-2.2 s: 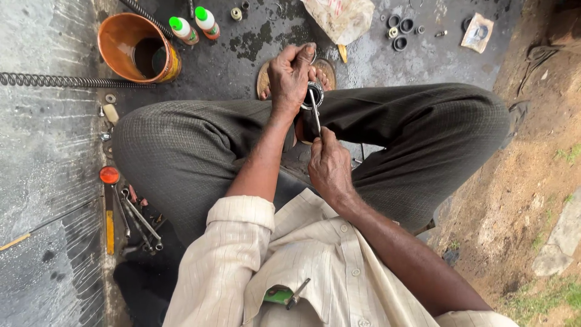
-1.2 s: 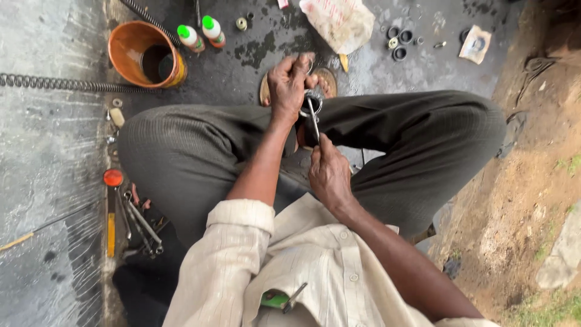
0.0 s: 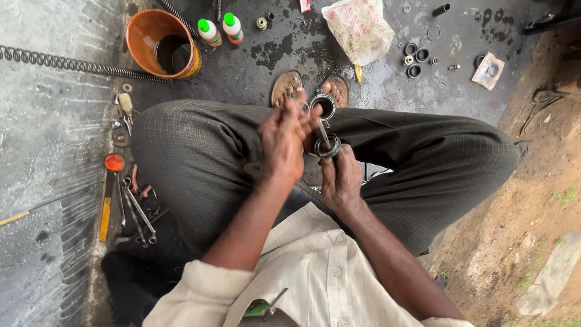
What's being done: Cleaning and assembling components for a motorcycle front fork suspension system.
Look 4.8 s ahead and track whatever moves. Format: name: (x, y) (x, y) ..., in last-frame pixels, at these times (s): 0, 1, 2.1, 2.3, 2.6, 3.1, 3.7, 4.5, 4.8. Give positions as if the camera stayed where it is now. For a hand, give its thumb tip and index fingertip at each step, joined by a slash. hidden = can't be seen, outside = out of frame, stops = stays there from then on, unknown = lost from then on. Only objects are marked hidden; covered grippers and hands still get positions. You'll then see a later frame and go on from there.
green-handled flat screwdriver: (328, 145) (341, 148) (362, 127) (345, 109) (361, 113) (333, 128) (335, 130) (319, 139) (326, 132)
black rubber oil seal: (327, 145) (299, 143) (294, 145) (301, 148) (294, 146) (302, 146) (306, 150) (313, 153) (314, 148)
thin metal spring ring: (302, 108) (286, 106) (299, 118) (309, 122) (326, 118) (304, 150) hidden hidden hidden
left hand: (290, 99)/(304, 97) (270, 101)/(291, 111) (279, 106)/(295, 120) (291, 112)/(305, 124) (278, 109)/(307, 113) (267, 107)/(322, 102) (304, 140)/(327, 100) (313, 148)/(322, 98) (314, 143)/(323, 133)
right hand: (328, 156)/(327, 150) (334, 161)/(334, 159) (325, 136)/(328, 126) (322, 120)/(321, 115) (335, 120)/(335, 115) (313, 151)/(313, 149) (315, 145)/(319, 138) (322, 147)/(320, 136) (322, 143)/(324, 134)

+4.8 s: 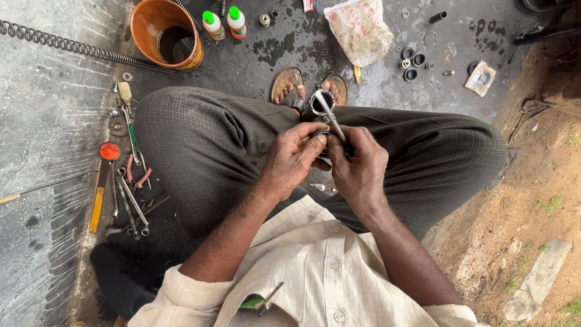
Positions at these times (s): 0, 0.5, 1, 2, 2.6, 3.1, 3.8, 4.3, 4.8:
green-handled flat screwdriver: (336, 127) (360, 125) (359, 120) (350, 122) (359, 129) (388, 107) (404, 103) (407, 98) (379, 98)
black rubber oil seal: (322, 143) (326, 143) (327, 142) (328, 142) (336, 134) (364, 113) (380, 107) (383, 101) (355, 103)
left hand: (322, 138)/(331, 128) (319, 138)/(332, 129) (325, 147)/(333, 124) (318, 151)/(329, 134) (314, 147)/(318, 135) (331, 119)/(317, 84) (311, 91)/(311, 91) (305, 111)/(310, 102) (305, 109)/(310, 88)
right hand: (331, 137)/(334, 129) (336, 138)/(338, 130) (338, 144)/(339, 127) (334, 152)/(335, 123) (344, 133)/(343, 123) (374, 112)/(375, 106) (389, 109)/(392, 104) (392, 103)/(396, 97) (363, 104)/(366, 97)

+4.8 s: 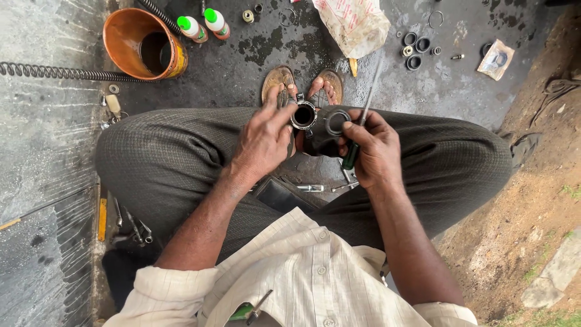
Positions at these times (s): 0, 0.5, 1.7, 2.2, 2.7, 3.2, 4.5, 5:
green-handled flat screwdriver: (364, 116) (332, 125) (341, 141) (340, 139) (337, 146) (337, 148) (353, 157) (349, 148)
black rubber oil seal: (338, 123) (307, 135) (308, 150) (310, 151) (310, 149) (311, 156) (311, 168) (310, 171)
left hand: (288, 129)/(291, 106) (295, 141)/(301, 127) (298, 152)/(306, 149) (302, 160)/(306, 155) (310, 164)/(306, 157) (312, 174)/(308, 160) (290, 166)/(302, 171) (289, 176)/(300, 172)
right hand: (346, 124)/(350, 115) (316, 135)/(319, 126) (325, 154)/(325, 143) (322, 149)/(322, 143) (318, 158)/(320, 139) (322, 160)/(322, 140) (329, 168)/(330, 150) (324, 162)/(324, 150)

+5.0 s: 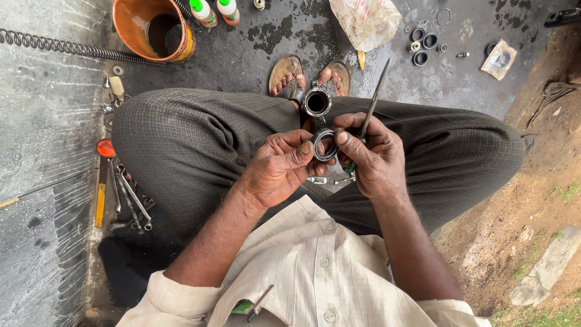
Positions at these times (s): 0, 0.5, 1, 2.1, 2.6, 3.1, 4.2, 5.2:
green-handled flat screwdriver: (367, 123) (361, 125) (355, 133) (331, 83) (324, 83) (328, 91) (333, 81) (325, 91)
black rubber oil seal: (326, 144) (328, 141) (328, 141) (315, 102) stops
left hand: (306, 148)/(317, 145) (306, 145)/(318, 145) (309, 148)/(321, 146) (300, 116)/(294, 98) (310, 118)/(306, 92) (313, 121)/(305, 93) (314, 120)/(299, 86) (308, 110)/(302, 87)
right hand: (340, 136)/(340, 125) (326, 159)/(339, 120) (316, 164)/(334, 126) (327, 98)/(330, 91) (319, 99)/(326, 95) (323, 111)/(323, 99) (325, 99)/(321, 85) (319, 94)/(315, 88)

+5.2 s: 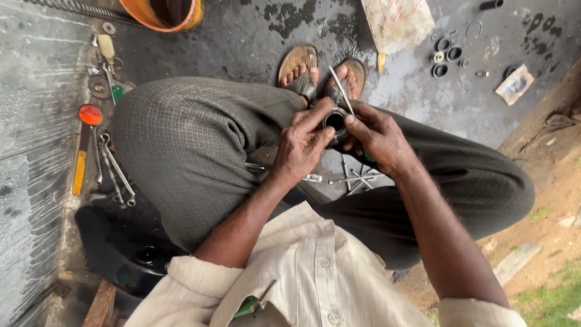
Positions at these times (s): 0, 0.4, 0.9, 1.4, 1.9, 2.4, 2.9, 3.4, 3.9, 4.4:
green-handled flat screwdriver: (351, 112) (349, 108) (344, 101) (342, 107) (341, 105) (349, 113) (342, 112) (347, 109) (374, 151) (357, 166)
black fork outer tube: (336, 123) (334, 122) (332, 122) (332, 128) (332, 127) (332, 123) (331, 127) (330, 126) (323, 125) (334, 125)
black rubber oil seal: (336, 123) (334, 122) (332, 122) (332, 128) (333, 126) (333, 123) (330, 124) (327, 125) (323, 125) (334, 125)
left hand: (331, 130)/(327, 102) (328, 121)/(327, 101) (323, 119)/(324, 97) (327, 118)/(327, 108) (329, 116)/(327, 109) (326, 116)/(324, 105) (328, 119)/(325, 113) (326, 116)/(323, 109) (322, 123)/(318, 107) (334, 120)/(326, 110)
right hand: (346, 116)/(340, 104) (342, 115)/(338, 101) (341, 119)/(340, 111) (339, 116)/(337, 115) (338, 114)/(340, 114) (340, 127)/(342, 118) (336, 122)/(341, 117) (333, 120)/(335, 113) (363, 177)/(364, 150) (360, 190)/(364, 165)

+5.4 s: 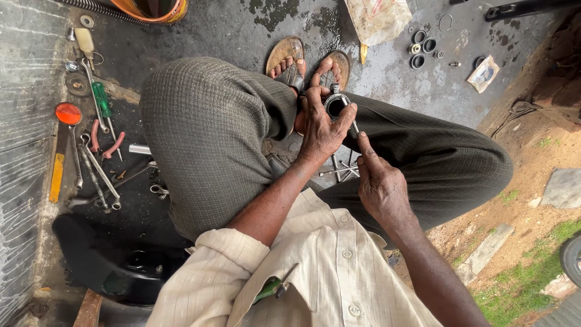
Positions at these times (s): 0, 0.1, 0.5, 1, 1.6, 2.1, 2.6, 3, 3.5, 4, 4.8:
green-handled flat screwdriver: (359, 134) (358, 134) (358, 130) (365, 133) (363, 98) (358, 92) (390, 58) (398, 90) stops
black fork outer tube: (337, 106) (337, 106) (338, 107) (334, 110) (337, 109) (338, 108) (349, 94) (355, 93) (355, 90) (339, 104) (351, 91)
black rubber oil seal: (337, 106) (337, 106) (338, 107) (334, 110) (337, 109) (338, 108) (349, 94) (355, 93) (355, 90) (339, 105) (351, 91)
left hand: (355, 110)/(327, 89) (354, 110)/(329, 94) (353, 106)/(330, 93) (332, 113)/(326, 93) (333, 117)/(328, 89) (333, 114)/(330, 87) (349, 97)/(342, 71) (365, 109)/(359, 66) (366, 106)/(352, 62) (348, 104)/(335, 79) (362, 97)/(342, 65)
right hand: (359, 161)/(362, 134) (359, 161)/(362, 132) (358, 160)/(361, 131) (364, 160)/(370, 133) (353, 118)/(354, 113) (341, 114)/(354, 107) (383, 79)/(390, 69) (400, 104)/(399, 95) (411, 58)/(425, 47) outside outside

